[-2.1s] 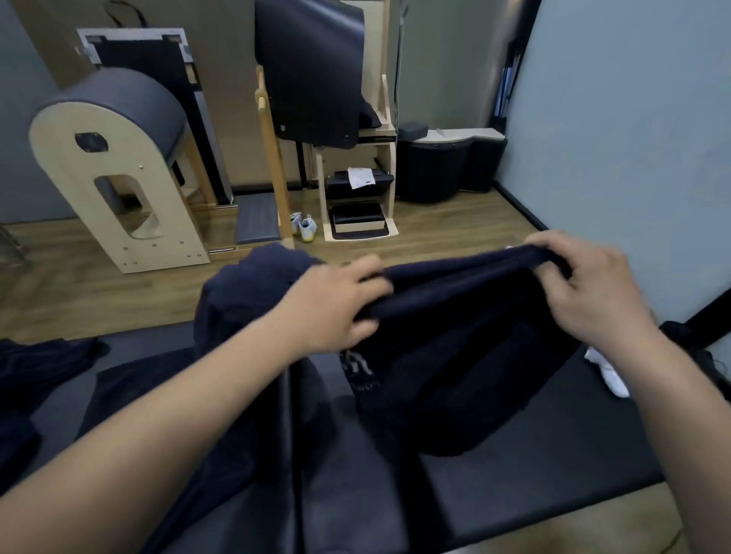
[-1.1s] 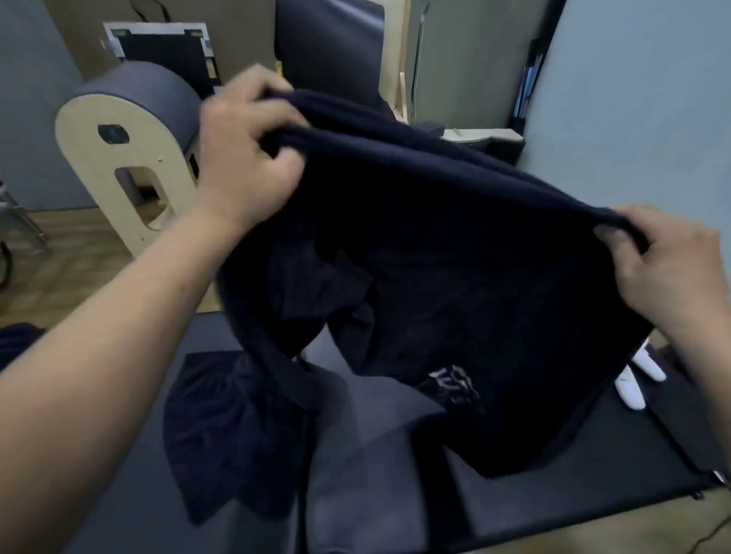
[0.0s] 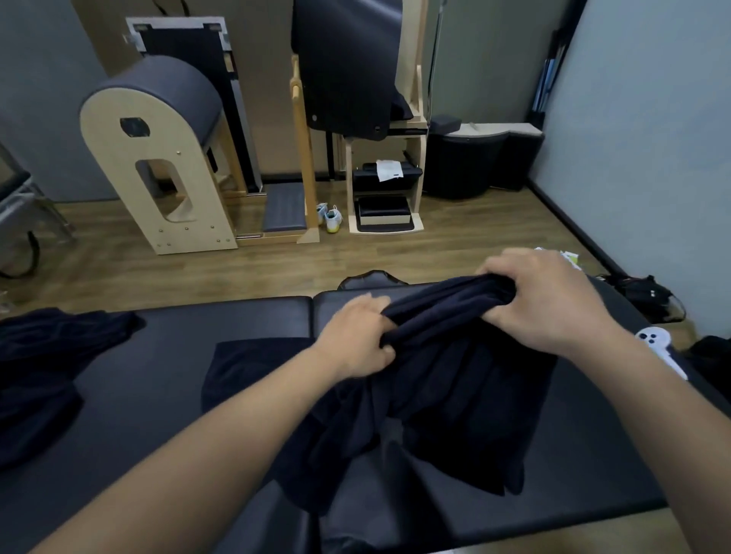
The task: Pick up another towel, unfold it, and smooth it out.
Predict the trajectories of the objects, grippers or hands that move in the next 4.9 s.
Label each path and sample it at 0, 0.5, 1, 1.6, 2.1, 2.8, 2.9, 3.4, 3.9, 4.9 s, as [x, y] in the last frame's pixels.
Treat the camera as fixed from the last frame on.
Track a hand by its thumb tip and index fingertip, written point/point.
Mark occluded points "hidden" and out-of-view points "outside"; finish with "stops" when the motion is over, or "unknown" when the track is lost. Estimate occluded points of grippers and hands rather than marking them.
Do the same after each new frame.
navy towel with white logo: [428, 371] [461, 304] [445, 245] [451, 325] [413, 397] [362, 389] [362, 385] [360, 397] [362, 393] [380, 394]
left hand: [388, 349]/[382, 343] [354, 268]/[360, 254] [269, 115]/[274, 119] [234, 296]/[243, 287] [236, 344]/[254, 325] [250, 430]/[250, 451] [201, 408]/[257, 413] [248, 436]/[243, 440] [249, 425]/[257, 411] [283, 415]/[290, 420]
right hand: [478, 308]/[474, 292] [585, 206]/[576, 172] [621, 187]/[624, 157] [588, 296]/[579, 271] [515, 310]/[545, 294] [356, 334]/[342, 336] [354, 334]/[359, 345] [348, 341]/[362, 357] [352, 335]/[363, 350] [382, 319]/[391, 333]

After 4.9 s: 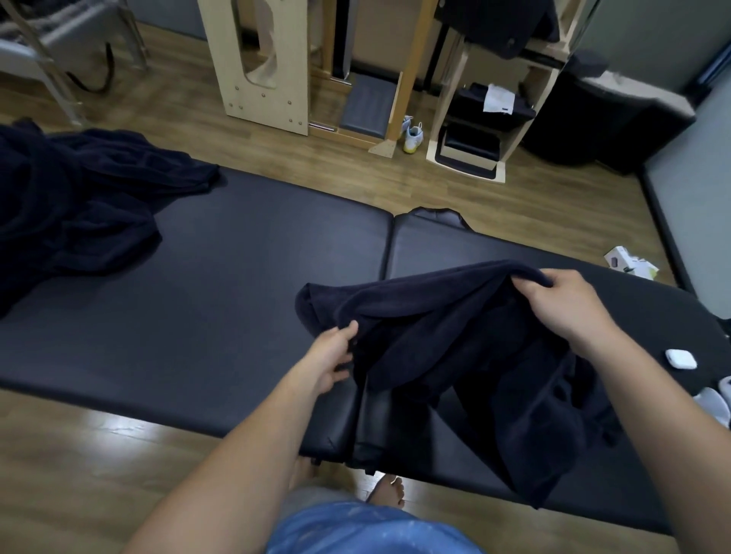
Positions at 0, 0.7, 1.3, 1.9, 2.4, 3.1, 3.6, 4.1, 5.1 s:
navy towel with white logo: [474, 343] [521, 359] [526, 353] [570, 368] [498, 350] [495, 349] [553, 355] [577, 358] [541, 342]
left hand: [359, 323]/[360, 330] [374, 302]/[382, 305] [412, 288]/[428, 289] [452, 289]/[458, 292] [350, 228]/[346, 194] [283, 159]/[302, 127] [447, 144]/[494, 127] [615, 240]/[662, 189] [684, 219]/[717, 227]
right hand: [517, 270]/[514, 287] [436, 315]/[447, 312] [416, 344]/[430, 335] [457, 313]/[452, 304] [556, 316]/[574, 285] outside outside [649, 230]/[654, 215] [589, 271]/[606, 261]

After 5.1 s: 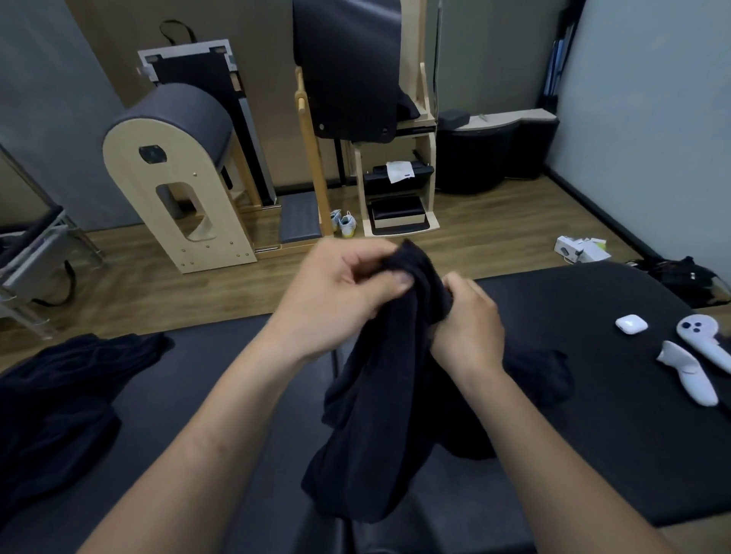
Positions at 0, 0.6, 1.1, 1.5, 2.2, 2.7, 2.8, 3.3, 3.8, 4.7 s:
navy towel with white logo: [394, 400] [361, 218] [326, 250] [252, 268] [386, 307] [405, 293] [410, 290] [408, 299] [417, 263] [360, 305]
left hand: [408, 279]/[421, 280] outside outside outside [366, 157]/[368, 173] [388, 299]/[374, 308] [386, 325]/[379, 316] [490, 432]/[485, 375] [390, 209]/[331, 170] [296, 231]/[281, 217]
right hand: [438, 313]/[437, 304] [646, 170]/[634, 155] [363, 274]/[345, 278] unknown

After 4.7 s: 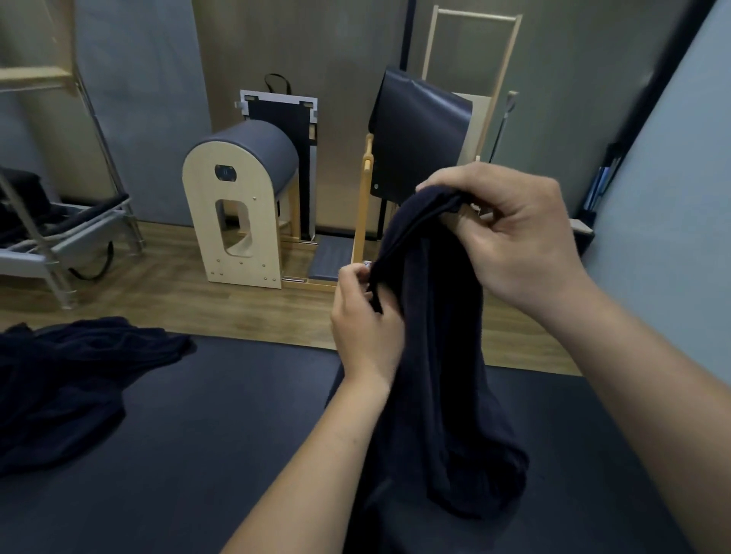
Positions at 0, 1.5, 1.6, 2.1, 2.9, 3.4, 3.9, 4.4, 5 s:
navy towel with white logo: [434, 371] [432, 344] [434, 345] [418, 347] [413, 360] [408, 381] [417, 386] [420, 394] [426, 397]
left hand: [381, 286]/[373, 272] [383, 405]/[410, 347] [404, 405]/[429, 358] [376, 384]/[359, 400] [429, 432]/[393, 403] [308, 410]/[314, 396] [278, 416]/[256, 422] [300, 464]/[295, 442] [337, 468]/[335, 425]
right hand: [442, 204]/[420, 188] [432, 173]/[419, 171] [427, 178]/[413, 175] [458, 175]/[444, 165] [437, 181]/[428, 183] [492, 230]/[481, 229] [488, 241]/[480, 231] [475, 245]/[455, 238] [479, 247]/[462, 243]

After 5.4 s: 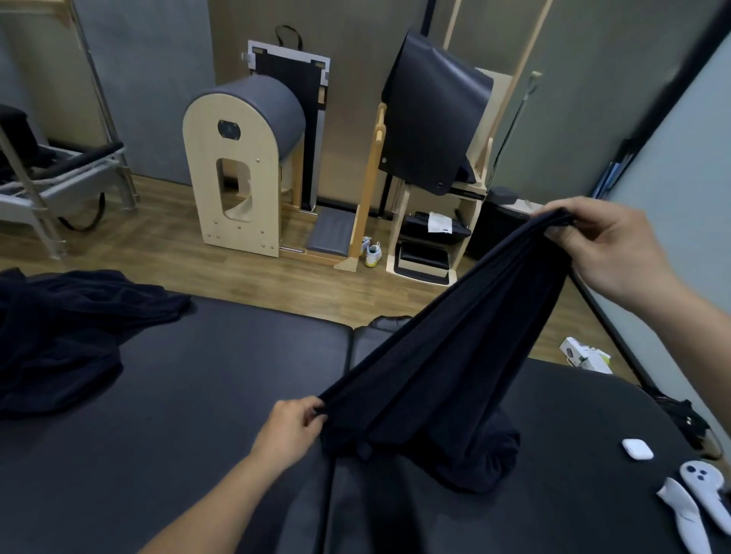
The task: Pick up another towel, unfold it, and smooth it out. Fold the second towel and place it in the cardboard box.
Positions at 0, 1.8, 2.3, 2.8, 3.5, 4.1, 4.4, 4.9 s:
navy towel with white logo: [451, 371] [457, 27] [412, 241] [363, 472] outside [358, 461] [353, 439] [356, 440]
left hand: [320, 419]/[322, 413] outside unknown
right hand: [541, 225]/[531, 215] outside unknown

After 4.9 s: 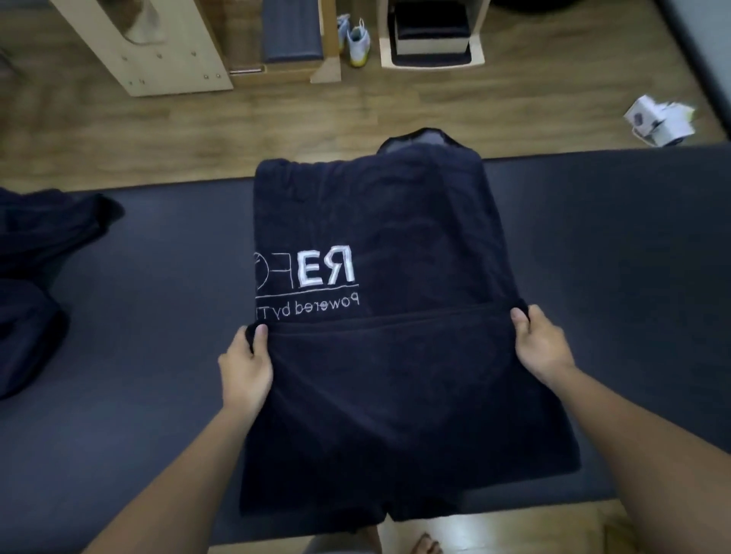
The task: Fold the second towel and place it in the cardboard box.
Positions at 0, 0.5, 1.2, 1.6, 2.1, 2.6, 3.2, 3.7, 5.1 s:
navy towel with white logo: [394, 331] [398, 345] [396, 344] [400, 414] [408, 551] [385, 428] [383, 440] [371, 471] [353, 375]
left hand: [257, 326]/[266, 338] [348, 469]/[322, 423] [248, 516]/[273, 467] outside outside [252, 504]/[250, 487] [254, 546]/[241, 548] outside/[219, 550] [256, 379]/[195, 366]
right hand: [518, 308]/[526, 332] [479, 434]/[472, 393] [531, 462]/[518, 427] [568, 525]/[538, 471] outside [516, 427]/[520, 413] [521, 445]/[533, 438] outside/[524, 491] [439, 312]/[486, 287]

